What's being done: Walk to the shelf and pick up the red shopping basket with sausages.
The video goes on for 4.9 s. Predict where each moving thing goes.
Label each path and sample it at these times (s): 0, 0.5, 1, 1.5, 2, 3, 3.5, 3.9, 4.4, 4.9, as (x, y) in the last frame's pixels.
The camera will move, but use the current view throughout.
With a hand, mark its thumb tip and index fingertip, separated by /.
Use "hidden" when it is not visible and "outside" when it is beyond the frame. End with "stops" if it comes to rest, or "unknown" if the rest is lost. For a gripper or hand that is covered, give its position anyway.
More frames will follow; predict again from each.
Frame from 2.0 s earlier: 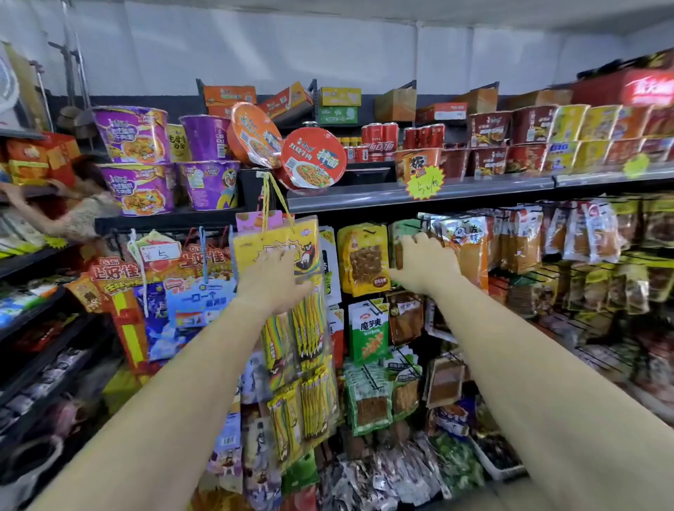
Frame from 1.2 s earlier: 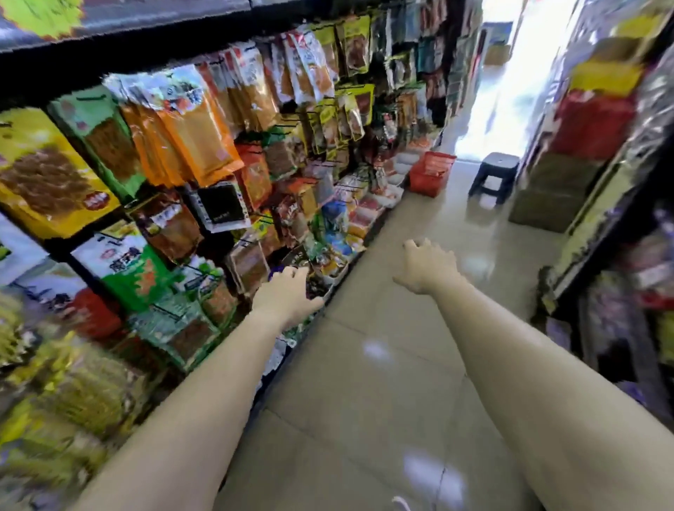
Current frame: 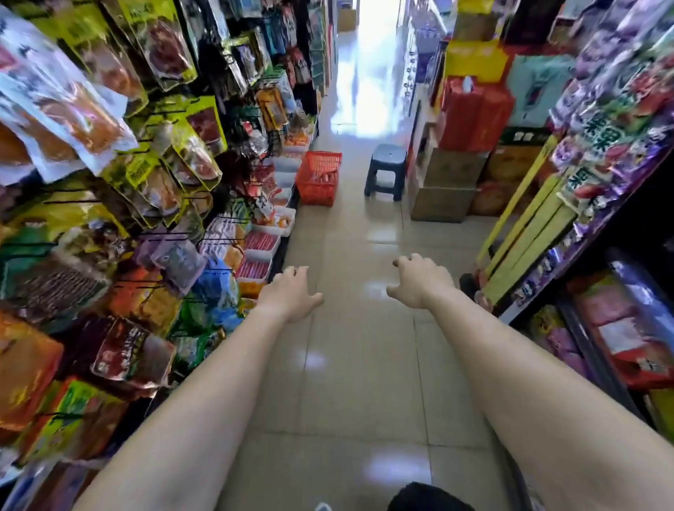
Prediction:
left hand: (321, 294)/(303, 268) (364, 194)/(350, 184) (354, 138)/(344, 131) (357, 101)/(350, 98) (359, 73)/(352, 72) (342, 46)/(338, 47) (335, 40)/(331, 42) (317, 53)/(310, 57) (318, 62)/(311, 69) (319, 94)/(311, 102)
right hand: (387, 288)/(398, 266) (417, 196)/(425, 189) (394, 138)/(401, 133) (389, 104)/(396, 102) (385, 77)/(390, 76) (364, 50)/(368, 51) (351, 45)/(354, 46) (324, 50)/(321, 53) (323, 63)/(319, 68) (320, 84)/(317, 91)

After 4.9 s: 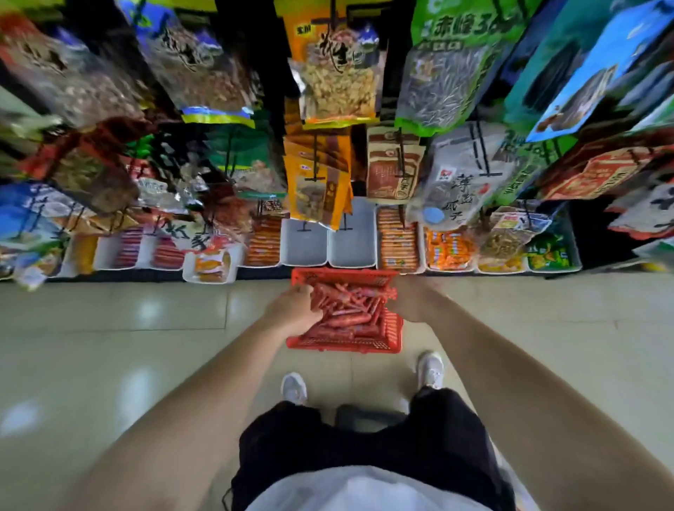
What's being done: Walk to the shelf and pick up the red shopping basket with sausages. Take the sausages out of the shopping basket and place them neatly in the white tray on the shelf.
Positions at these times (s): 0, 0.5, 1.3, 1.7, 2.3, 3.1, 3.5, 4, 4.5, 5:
thick red sausage: hidden (335, 297) (335, 297) (335, 297) (334, 300) (303, 273) (292, 248) (299, 246) stops
thick red sausage: hidden (347, 320) (347, 320) (347, 320) (349, 326) (349, 281) (329, 251) (316, 243) stops
left hand: (322, 311)/(312, 288) (333, 305)/(324, 297) (344, 321)/(333, 310) (337, 307)/(331, 290) (335, 308)/(328, 293) (308, 289)/(298, 273) (295, 254)/(288, 244) (294, 269)/(290, 262) (324, 316)/(320, 309) (335, 321)/(323, 305)
right hand: (384, 304)/(391, 295) (366, 310)/(367, 300) (370, 335)/(373, 323) (353, 325)/(354, 310) (354, 336)/(361, 323) (349, 296)/(353, 287) (330, 267)/(334, 254) (330, 274)/(330, 261) (366, 311)/(370, 300) (344, 312)/(347, 293)

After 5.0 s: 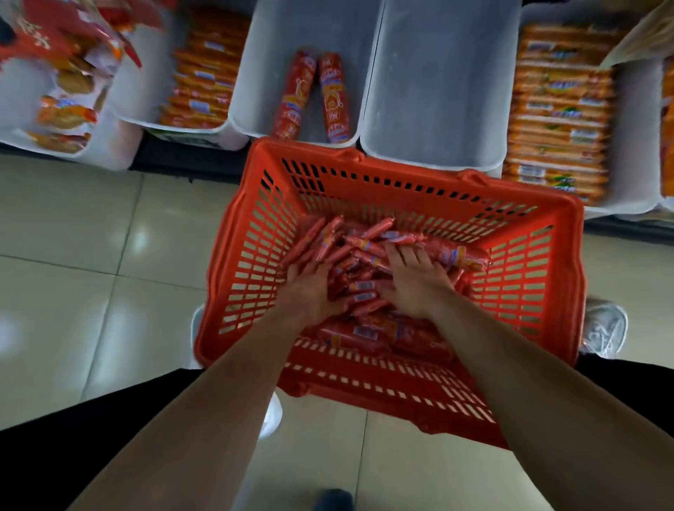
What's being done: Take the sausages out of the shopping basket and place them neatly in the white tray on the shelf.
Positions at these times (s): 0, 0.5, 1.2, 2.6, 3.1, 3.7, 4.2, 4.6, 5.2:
bunch of thin red sausages: hidden hidden (336, 278) (341, 285) (327, 251) (328, 281) (340, 264) (335, 247) (273, 100)
bunch of thin red sausages: hidden (379, 265) (399, 269) (400, 275) (405, 277) (402, 278) (397, 275) (413, 268) (486, 115)
left hand: (349, 303)/(326, 261) (337, 293)/(331, 268) (348, 289)/(343, 276) (341, 315)/(338, 270) (347, 252)/(331, 243) (333, 305)/(324, 267) (350, 292)/(332, 251) (345, 276)/(338, 248) (296, 139)/(284, 103)
right hand: (375, 286)/(389, 240) (372, 307)/(389, 263) (398, 308)/(417, 261) (391, 309)/(404, 281) (393, 307)/(409, 275) (391, 309)/(409, 274) (380, 306)/(405, 275) (401, 314)/(412, 285) (472, 170)/(480, 120)

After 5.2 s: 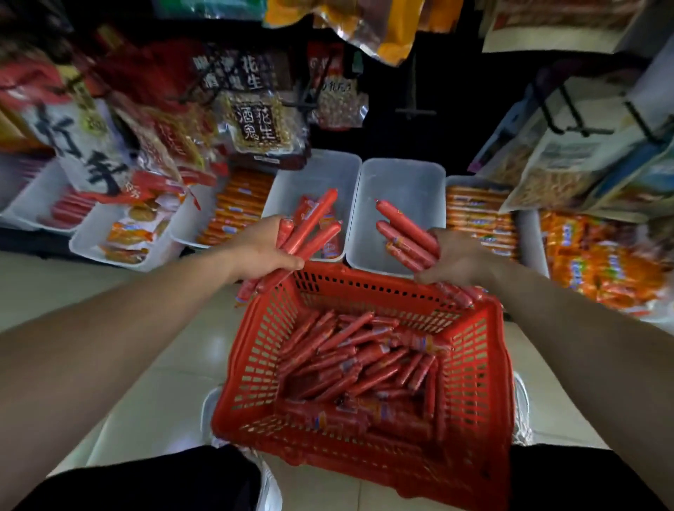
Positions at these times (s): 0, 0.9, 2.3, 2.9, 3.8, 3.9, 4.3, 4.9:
bunch of thin red sausages: (293, 244) (317, 224) (401, 240) (396, 240) stops
bunch of thin red sausages: (419, 251) (385, 261) (394, 261) stops
thick red sausage: (324, 418) (324, 418) (324, 418) (324, 418) (327, 416) (324, 415) (297, 361) (285, 226)
thick red sausage: (390, 416) (390, 416) (390, 416) (390, 416) (382, 412) (380, 415) (385, 377) (363, 260)
left hand: (305, 264)/(299, 246) (331, 232)/(325, 222) (402, 245)/(405, 224) (357, 267)/(357, 261) (330, 430)/(325, 391) (328, 431)/(318, 406) (294, 381)/(290, 362) (292, 245)/(279, 227)
right hand: (416, 282)/(418, 252) (377, 250)/(367, 240) (441, 237)/(448, 220) (427, 244)/(433, 224) (383, 439)/(388, 399) (377, 438)/(375, 398) (393, 405)/(396, 374) (359, 285)/(371, 261)

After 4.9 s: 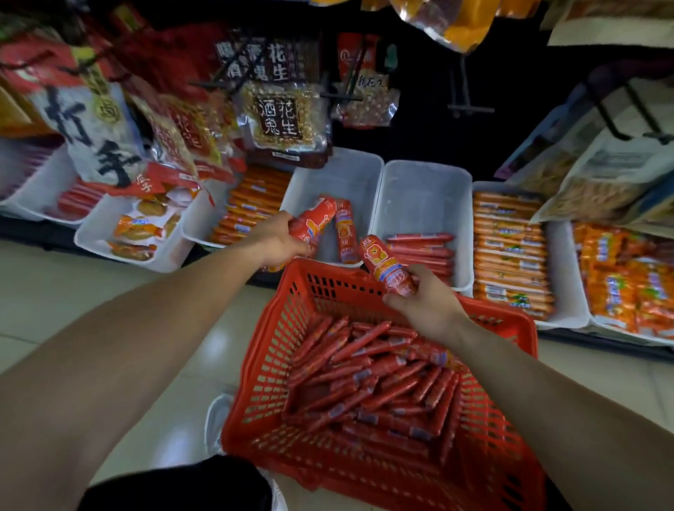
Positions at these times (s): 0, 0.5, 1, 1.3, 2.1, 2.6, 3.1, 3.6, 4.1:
thick red sausage: (388, 268) (344, 216) (357, 231) stops
bunch of thin red sausages: hidden hidden (333, 358) (333, 358) (339, 343) (339, 356) (348, 377) (342, 369) (343, 380)
bunch of thin red sausages: hidden hidden hidden hidden (373, 345) (389, 379) (404, 385) (386, 374) (413, 387)
left hand: (313, 249)/(299, 229) (291, 255)/(286, 238) (318, 287)/(315, 274) (351, 380)/(339, 354) (354, 366)/(325, 323) (344, 387)/(331, 334) (358, 401)/(341, 356) (354, 378)/(336, 357) (360, 389)/(339, 361)
right hand: (385, 296)/(398, 270) (335, 241)/(349, 226) (406, 315)/(407, 294) (440, 389)/(437, 370) (368, 367)/(381, 330) (369, 377)/(386, 352) (393, 419)/(409, 383) (372, 391)/(396, 368) (402, 405)/(412, 394)

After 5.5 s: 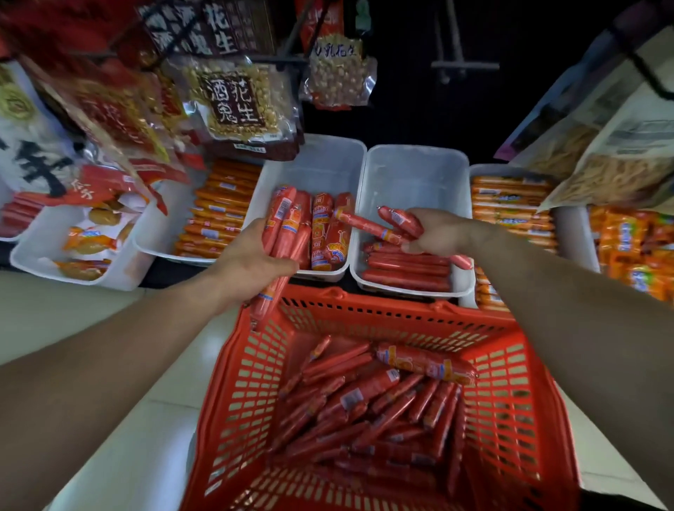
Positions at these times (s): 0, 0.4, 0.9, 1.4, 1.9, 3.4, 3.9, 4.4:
bunch of thin red sausages: (280, 251) (286, 250) (294, 251) (314, 234) (416, 250) (406, 259) stops
bunch of thin red sausages: (402, 232) (389, 237) (391, 227) (412, 223) stops
thick red sausage: (425, 362) (425, 362) (425, 362) (425, 362) (425, 362) (418, 358) (417, 382) (419, 404)
thick red sausage: (356, 395) (356, 395) (356, 395) (356, 395) (356, 395) (366, 385) (373, 392) (367, 374)
left hand: (298, 266)/(291, 235) (308, 262)/(299, 231) (317, 263)/(302, 228) (337, 249)/(329, 216) (414, 256)/(426, 226) (368, 391)/(353, 372) (390, 415)/(366, 377) (382, 400)/(365, 363)
right hand: (402, 249)/(400, 231) (391, 252)/(387, 229) (374, 244)/(377, 243) (443, 228)/(440, 216) (478, 258)/(481, 234) (422, 370)/(429, 351) (414, 401)/(443, 368) (417, 434)/(429, 407)

